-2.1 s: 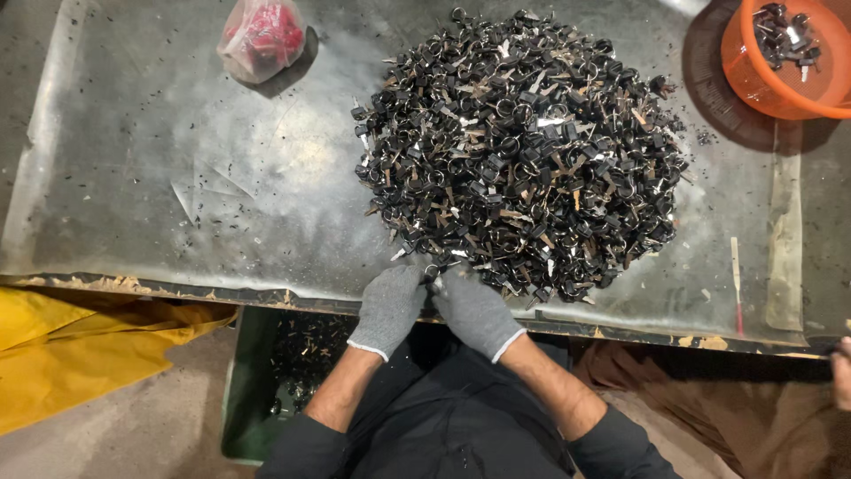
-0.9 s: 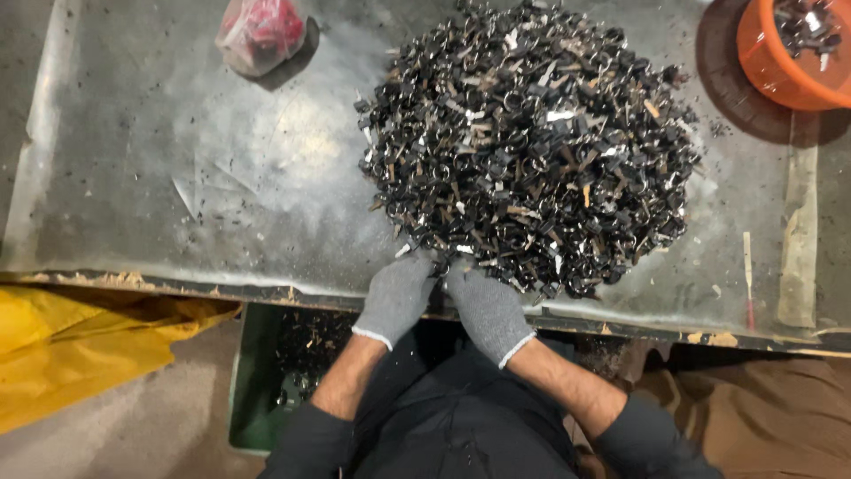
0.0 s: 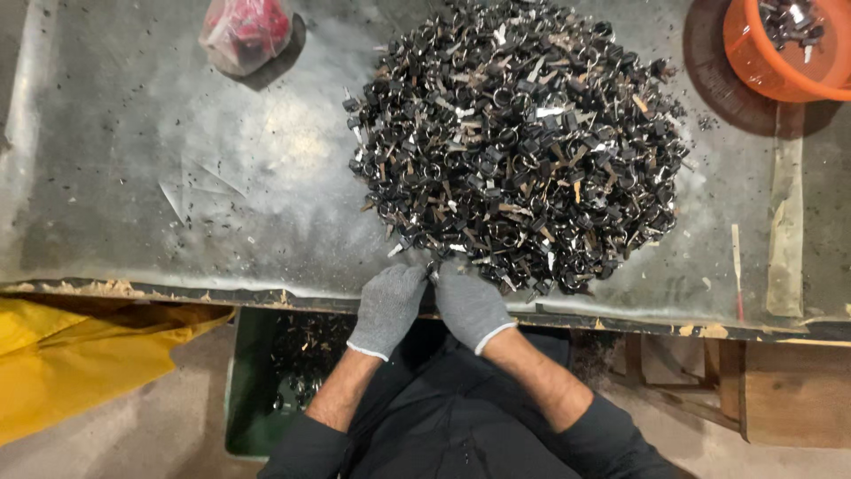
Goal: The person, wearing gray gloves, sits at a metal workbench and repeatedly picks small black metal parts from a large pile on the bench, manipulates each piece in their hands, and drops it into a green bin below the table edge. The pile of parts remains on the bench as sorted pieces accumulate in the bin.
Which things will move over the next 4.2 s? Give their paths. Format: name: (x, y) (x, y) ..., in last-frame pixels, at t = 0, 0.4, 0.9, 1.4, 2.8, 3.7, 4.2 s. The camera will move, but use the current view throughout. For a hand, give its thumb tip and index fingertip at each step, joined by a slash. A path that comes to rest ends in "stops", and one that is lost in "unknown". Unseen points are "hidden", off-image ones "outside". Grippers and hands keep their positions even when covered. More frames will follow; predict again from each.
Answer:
left hand: (420, 282)/(420, 273) (425, 284)/(422, 268) (411, 288)/(420, 262) (418, 289)/(410, 284) (365, 299)/(355, 296) (414, 279)/(414, 266) (416, 276)/(417, 264)
right hand: (441, 283)/(451, 273) (436, 288)/(449, 274) (433, 283)/(448, 273) (448, 300)/(459, 267) (441, 292)/(454, 269) (437, 292)/(441, 272) (444, 281)/(447, 269)

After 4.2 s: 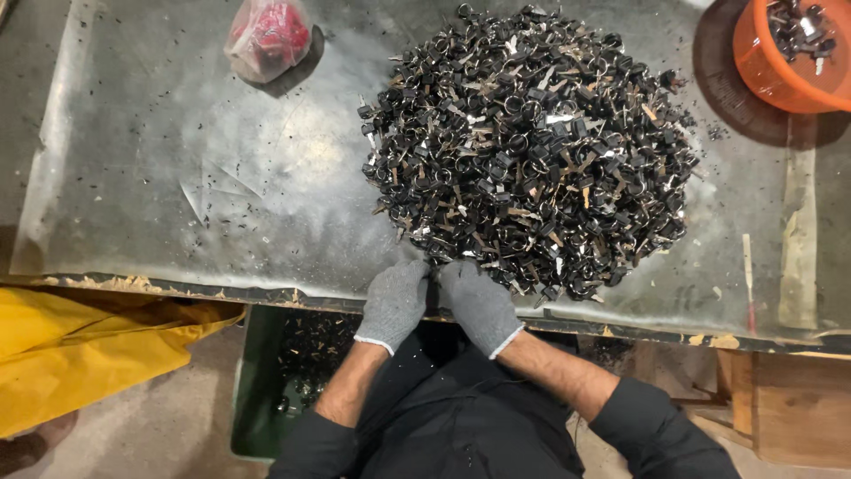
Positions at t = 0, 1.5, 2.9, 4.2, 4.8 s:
left hand: (425, 280)/(426, 268) (424, 283)/(424, 272) (428, 297)/(419, 297) (426, 285)/(427, 275) (430, 285)/(435, 267)
right hand: (452, 286)/(455, 274) (438, 293)/(448, 287) (444, 307)/(448, 291) (453, 291)/(454, 280) (449, 304)/(451, 297)

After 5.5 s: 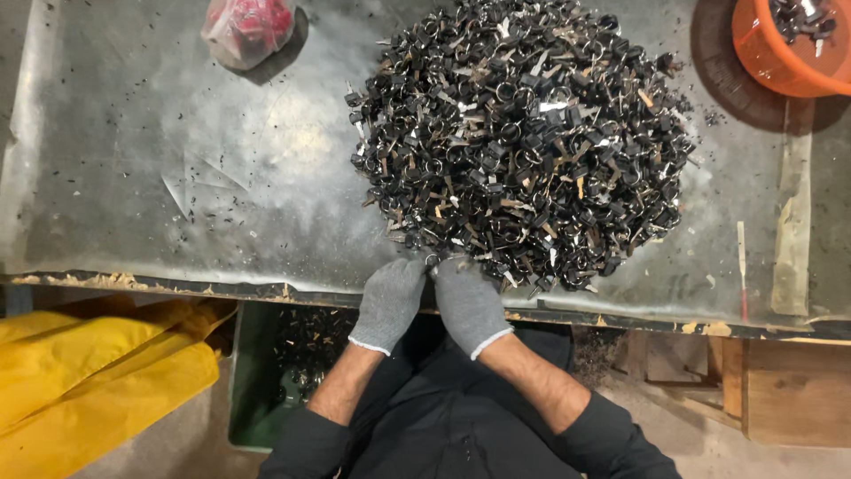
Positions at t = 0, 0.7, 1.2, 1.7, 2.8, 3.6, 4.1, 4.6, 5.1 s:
left hand: (420, 277)/(419, 268) (413, 278)/(420, 252) (419, 280)/(413, 275) (419, 285)/(415, 285) (408, 275)/(412, 246) (408, 276)/(409, 264) (407, 279)/(409, 264) (413, 275)/(415, 266) (413, 283)/(422, 255)
right hand: (451, 278)/(456, 271) (446, 283)/(449, 272) (441, 289)/(451, 276) (430, 299)/(438, 292) (438, 294)/(435, 271) (426, 285)/(438, 270) (425, 281)/(435, 274) (432, 273)/(428, 247) (436, 278)/(445, 269)

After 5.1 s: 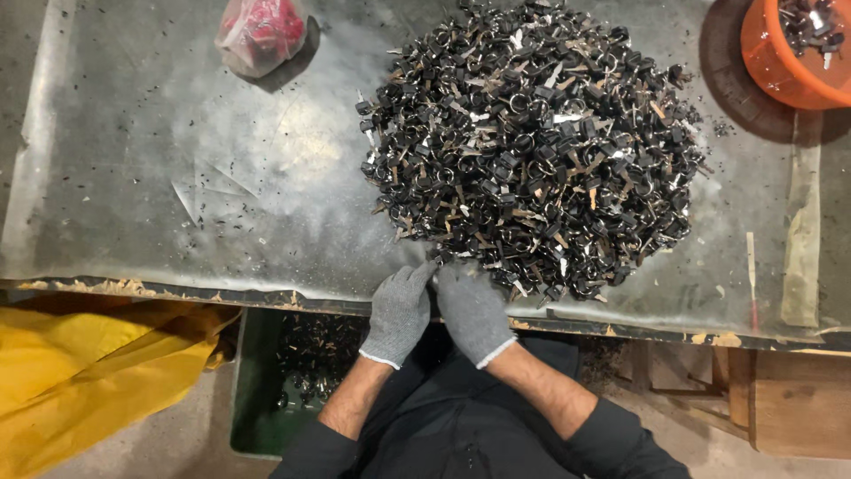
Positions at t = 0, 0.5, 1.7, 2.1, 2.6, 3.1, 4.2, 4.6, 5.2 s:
left hand: (420, 291)/(429, 262) (425, 286)/(419, 286) (441, 270)/(441, 252) (429, 288)/(419, 270) (425, 285)/(428, 274) (430, 281)/(430, 271) (429, 287)/(429, 276) (428, 286)/(428, 272) (423, 285)/(425, 271)
right hand: (443, 286)/(452, 277) (453, 302)/(467, 275) (438, 320)/(444, 300) (447, 303)/(451, 289) (449, 294)/(453, 288) (452, 290)/(459, 279) (448, 288)/(455, 277) (438, 291)/(449, 285) (443, 287)/(453, 279)

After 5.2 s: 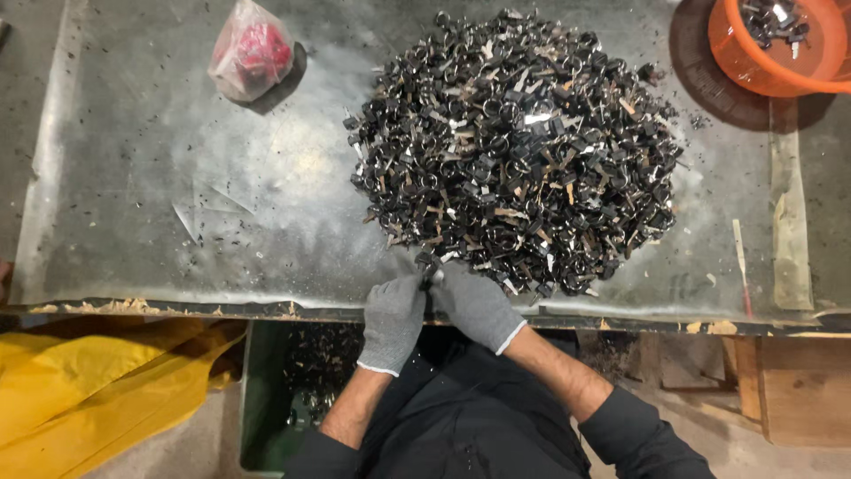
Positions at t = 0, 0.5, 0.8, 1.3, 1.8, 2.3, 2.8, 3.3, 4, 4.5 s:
left hand: (419, 290)/(420, 277) (423, 300)/(417, 301) (427, 295)/(417, 303) (427, 294)/(419, 300) (391, 279)/(382, 271) (425, 295)/(422, 273) (426, 289)/(425, 278) (428, 287)/(422, 280) (425, 286)/(424, 274) (419, 292)/(423, 281)
right hand: (439, 292)/(449, 284) (451, 296)/(454, 290) (443, 294)/(450, 265) (447, 287)/(448, 252) (436, 301)/(438, 266) (446, 301)/(462, 265) (433, 297)/(441, 279) (451, 290)/(458, 276) (441, 306)/(443, 300) (442, 297)/(450, 266)

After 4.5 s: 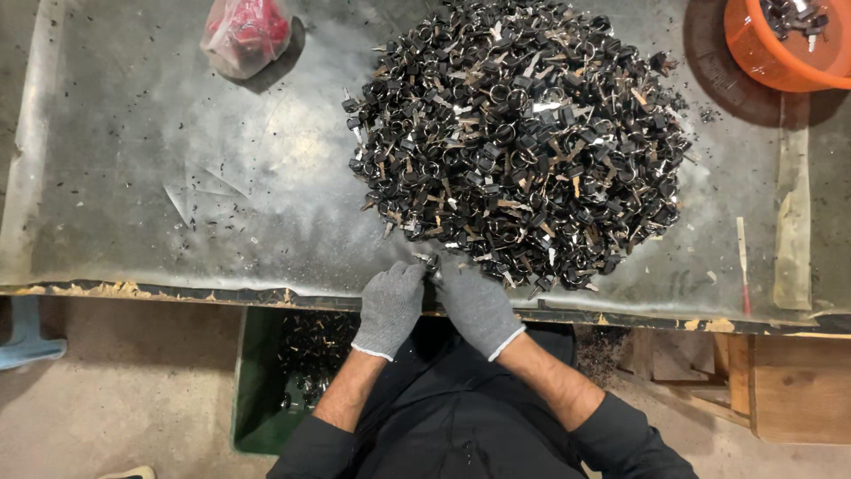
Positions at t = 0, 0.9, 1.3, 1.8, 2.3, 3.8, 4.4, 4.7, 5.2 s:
left hand: (416, 281)/(420, 271) (419, 282)/(422, 271) (417, 279)/(415, 254) (416, 279)/(413, 261) (420, 287)/(416, 289) (418, 281)/(417, 256) (422, 282)/(420, 266) (424, 279)/(424, 269) (413, 278)/(423, 253)
right hand: (439, 287)/(448, 256) (444, 286)/(453, 275) (440, 278)/(450, 271) (432, 275)/(440, 247) (440, 286)/(448, 276) (443, 290)/(448, 259) (441, 286)/(454, 278) (448, 280)/(451, 274) (444, 286)/(450, 271)

